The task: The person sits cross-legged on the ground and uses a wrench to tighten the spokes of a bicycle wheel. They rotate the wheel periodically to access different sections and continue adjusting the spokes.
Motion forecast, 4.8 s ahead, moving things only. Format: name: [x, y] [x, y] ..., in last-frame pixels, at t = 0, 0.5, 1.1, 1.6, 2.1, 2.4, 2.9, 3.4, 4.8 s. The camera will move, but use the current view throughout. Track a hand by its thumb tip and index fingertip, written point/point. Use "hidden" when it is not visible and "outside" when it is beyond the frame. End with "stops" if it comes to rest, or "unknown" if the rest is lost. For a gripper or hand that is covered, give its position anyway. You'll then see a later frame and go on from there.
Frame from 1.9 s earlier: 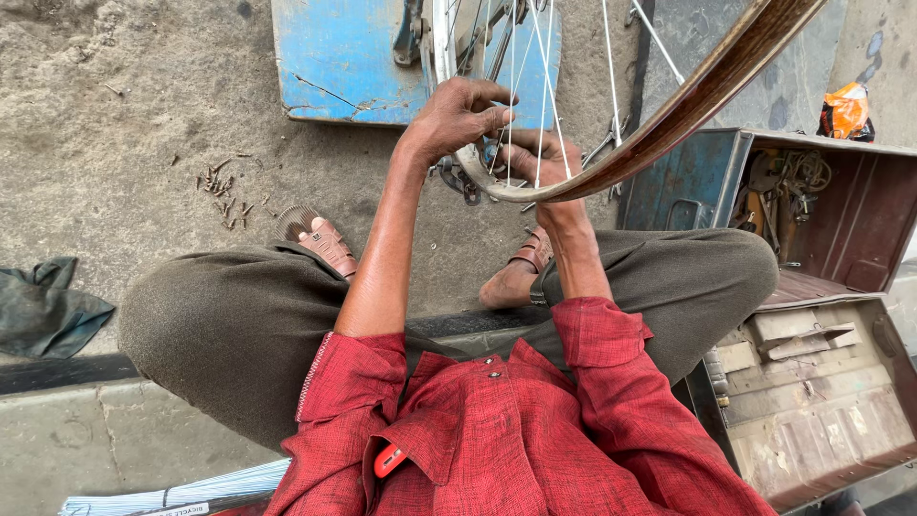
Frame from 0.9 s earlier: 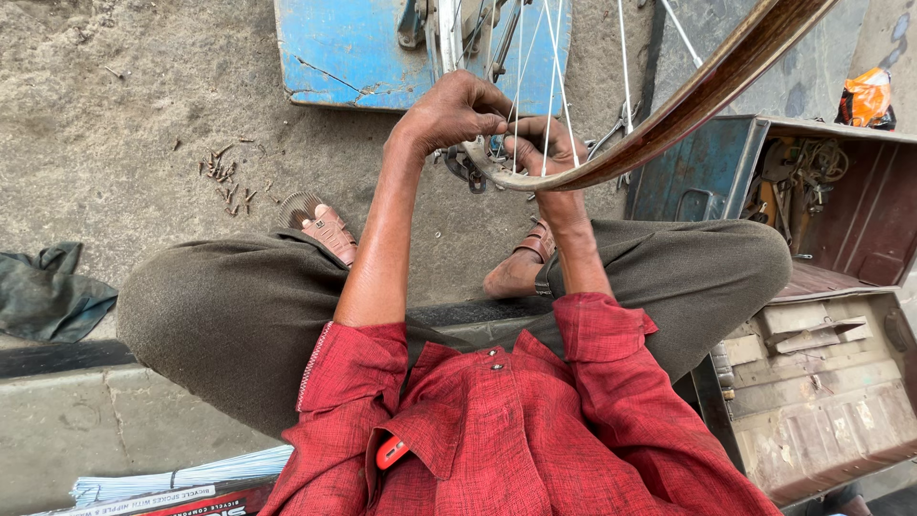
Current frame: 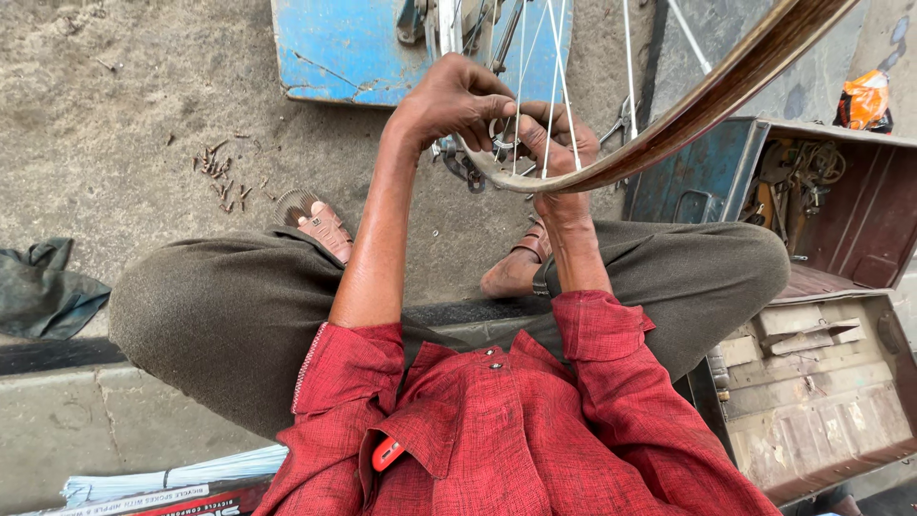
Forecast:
ring-shaped metal spoke wrench: [504, 139] [512, 114] [500, 146] [496, 143] [494, 144] [492, 147] [509, 155] [491, 134] [497, 139]
left hand: [514, 108]/[513, 104] [509, 87]/[504, 99] [502, 128]/[511, 113] [491, 126]/[507, 115] [494, 128]/[503, 114] [498, 129]/[495, 117] [507, 154]/[523, 135] [489, 131]/[490, 119] [524, 107]/[500, 70]
right hand: [524, 120]/[523, 110] [534, 107]/[532, 97] [508, 142]/[510, 122] [506, 138]/[510, 127] [511, 141]/[509, 129] [513, 137]/[497, 125] [526, 151]/[510, 138] [506, 159]/[500, 142] [509, 112]/[502, 100]

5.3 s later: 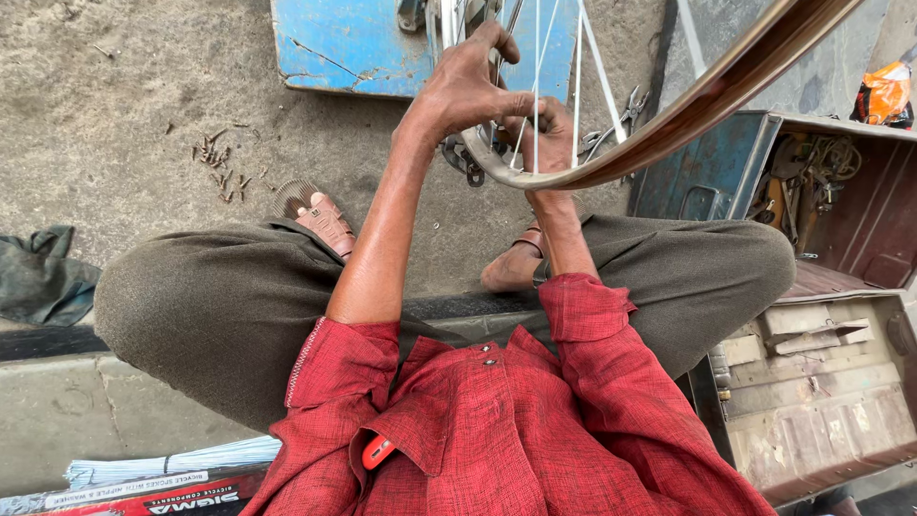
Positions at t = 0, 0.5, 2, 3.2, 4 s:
left hand: [538, 106]/[513, 57] [494, 33]/[485, 41] [512, 130]/[487, 106] [486, 113]/[490, 82] [490, 126]/[478, 103]
right hand: [508, 115]/[516, 109] [501, 119]/[506, 104] [509, 151]/[507, 132] [530, 138]/[515, 135] [533, 130]/[535, 113]

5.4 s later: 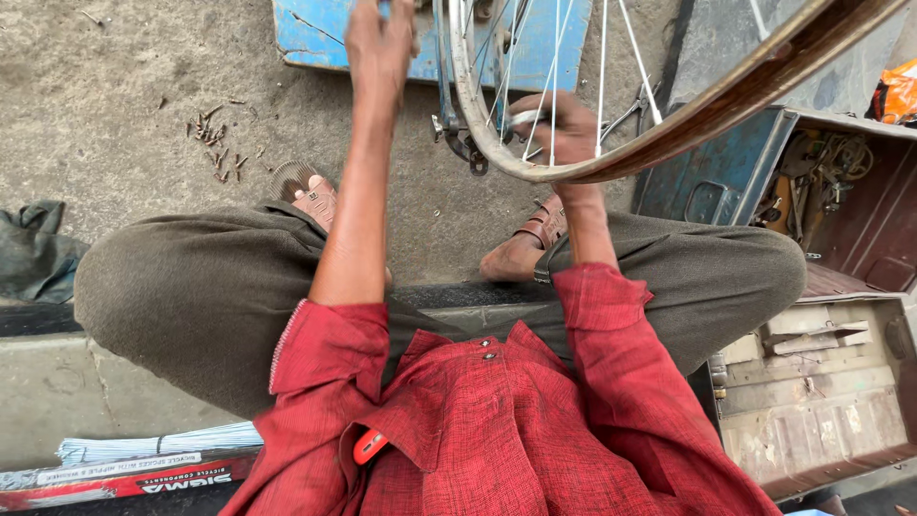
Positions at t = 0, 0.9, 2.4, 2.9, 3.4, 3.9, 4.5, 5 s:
metal spoked bicycle wheel: [642, 83] [640, 87] [625, 48] [653, 74] [653, 67] [652, 65] [647, 61] [646, 57]
ring-shaped metal spoke wrench: [523, 120] hidden hidden hidden [529, 209] [527, 206] [528, 193] [535, 190]
left hand: outside/[415, 12] [434, 67]/[442, 116] [432, 66]/[447, 111] [435, 61]/[455, 106] [438, 59]/[457, 104] [439, 63]/[460, 99] [434, 68]/[455, 82] [434, 76]/[425, 53]
right hand: [515, 122]/[518, 105] [515, 211]/[512, 195] [749, 98]/[766, 72] [514, 236]/[509, 227] [495, 227]/[494, 213] [493, 222]/[494, 208] [501, 211]/[503, 194] [500, 206]/[503, 192]

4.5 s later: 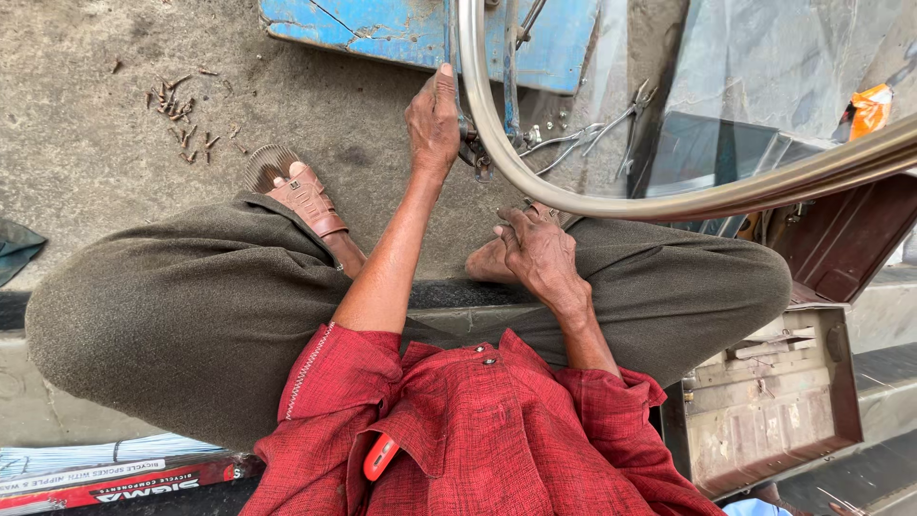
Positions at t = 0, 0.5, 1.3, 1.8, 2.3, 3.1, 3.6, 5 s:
metal spoked bicycle wheel: [668, 100] [668, 96] [663, 87] [663, 82] [666, 75] [666, 65] [674, 64] [681, 82]
ring-shaped metal spoke wrench: [530, 216] [537, 214] hidden hidden hidden hidden hidden [589, 217]
left hand: [443, 73]/[461, 87] [441, 81]/[430, 51] [446, 85]/[428, 46] [448, 86]/[428, 45] [450, 90]/[431, 49] [464, 89]/[435, 49] [463, 105]/[432, 54] [437, 39]/[412, 4]
right hand: [501, 233]/[503, 215] [501, 228]/[504, 212] [502, 221]/[507, 207] [506, 216]/[514, 201] [511, 209]/[519, 192] [523, 188]/[549, 149] [539, 195]/[565, 158] [551, 202]/[558, 186]

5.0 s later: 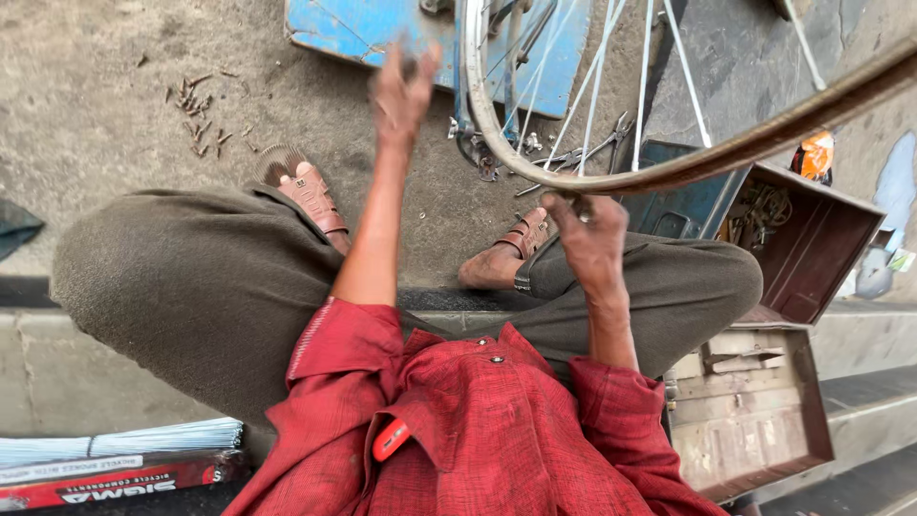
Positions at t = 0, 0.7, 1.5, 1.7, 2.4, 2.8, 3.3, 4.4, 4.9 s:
metal spoked bicycle wheel: [662, 87] [652, 85] [637, 101] [642, 99] [659, 102] [672, 84] [670, 94] [663, 100] [660, 100]
ring-shaped metal spoke wrench: [583, 211] [549, 118] [520, 97] [516, 120] [519, 128] [528, 131] [524, 142] [520, 117] [518, 128]
left hand: [445, 49]/[420, 22] [555, 59]/outside [526, 40]/[512, 41] [498, 82]/[482, 77] [526, 116]/[514, 110] [531, 117]/[518, 107] [558, 80]/[519, 39] [575, 74]/[546, 63] [522, 118]/[516, 110]
right hand: [548, 197]/[554, 184] [562, 118]/[573, 92] [532, 96]/[537, 83] [524, 111]/[531, 105] [525, 139]/[532, 116] [537, 143]/[537, 119] [534, 150]/[533, 130] [528, 122]/[537, 103] [528, 129]/[534, 113]

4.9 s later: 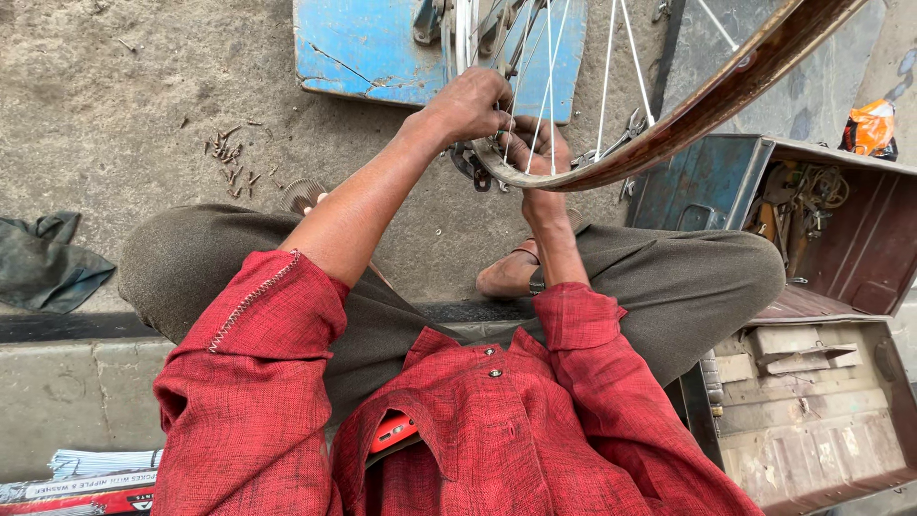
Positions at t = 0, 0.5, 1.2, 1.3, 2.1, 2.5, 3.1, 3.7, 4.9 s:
ring-shaped metal spoke wrench: [503, 136] [512, 148] [524, 144] [513, 135] hidden hidden [537, 114] [515, 136] [557, 143]
left hand: [508, 128]/[503, 122] [514, 132]/[505, 122] [522, 151]/[513, 134] [513, 134]/[511, 113] [549, 95]/[523, 18] [543, 93]/[517, 33] [538, 89]/[520, 24] [520, 79]/[506, 24] [486, 41]/[486, 41]
right hand: [507, 134]/[514, 120] [518, 136]/[506, 133] [537, 158]/[541, 125] [518, 153]/[523, 118] [497, 127]/[503, 112] [495, 126]/[493, 119] [538, 114]/[538, 94] [524, 136]/[528, 116] [566, 140]/[572, 126]

